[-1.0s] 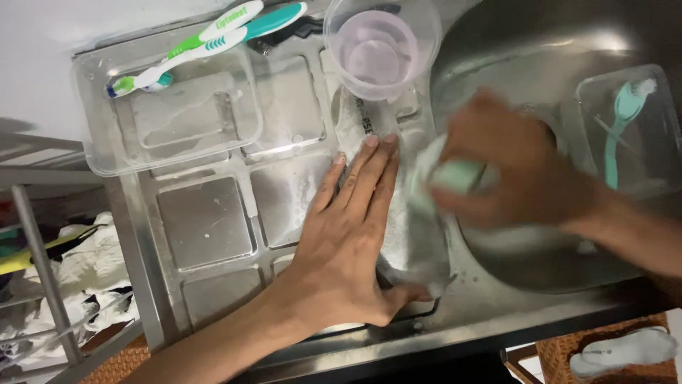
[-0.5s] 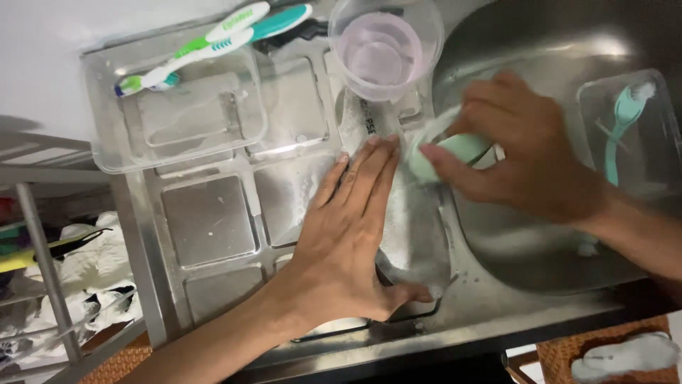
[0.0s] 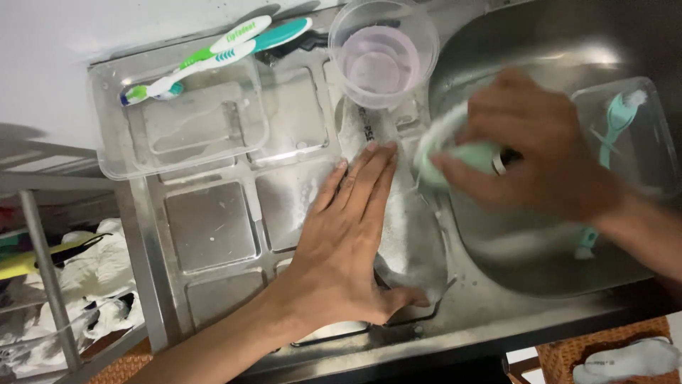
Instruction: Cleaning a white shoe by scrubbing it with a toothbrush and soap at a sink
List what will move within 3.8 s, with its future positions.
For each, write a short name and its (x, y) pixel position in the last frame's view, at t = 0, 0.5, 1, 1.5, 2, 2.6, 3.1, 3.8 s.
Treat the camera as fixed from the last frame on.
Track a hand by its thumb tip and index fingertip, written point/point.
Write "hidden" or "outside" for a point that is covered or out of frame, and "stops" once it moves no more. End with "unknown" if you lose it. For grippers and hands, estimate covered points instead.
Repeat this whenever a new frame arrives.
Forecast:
mint green scrub brush: (460, 153) (458, 161) (454, 197) (461, 155) (462, 188) (427, 262) (415, 261) (476, 107)
grey shoe insole with black lettering: (396, 211) (397, 210) (397, 211) (397, 210) (410, 254) (397, 252) (401, 249) (406, 261)
left hand: (423, 304)/(395, 155) (423, 304)/(396, 155) (422, 305)/(396, 157) (412, 312)/(391, 164) (431, 345)/(404, 183) (395, 336)/(397, 166) (371, 314)/(397, 169) (381, 333)/(405, 176)
right hand: (430, 167)/(461, 166) (427, 169)/(460, 173) (434, 191)/(452, 204) (446, 128)/(477, 144) (446, 193)/(467, 192) (415, 275)/(429, 266) (405, 290)/(412, 273) (447, 114)/(474, 128)

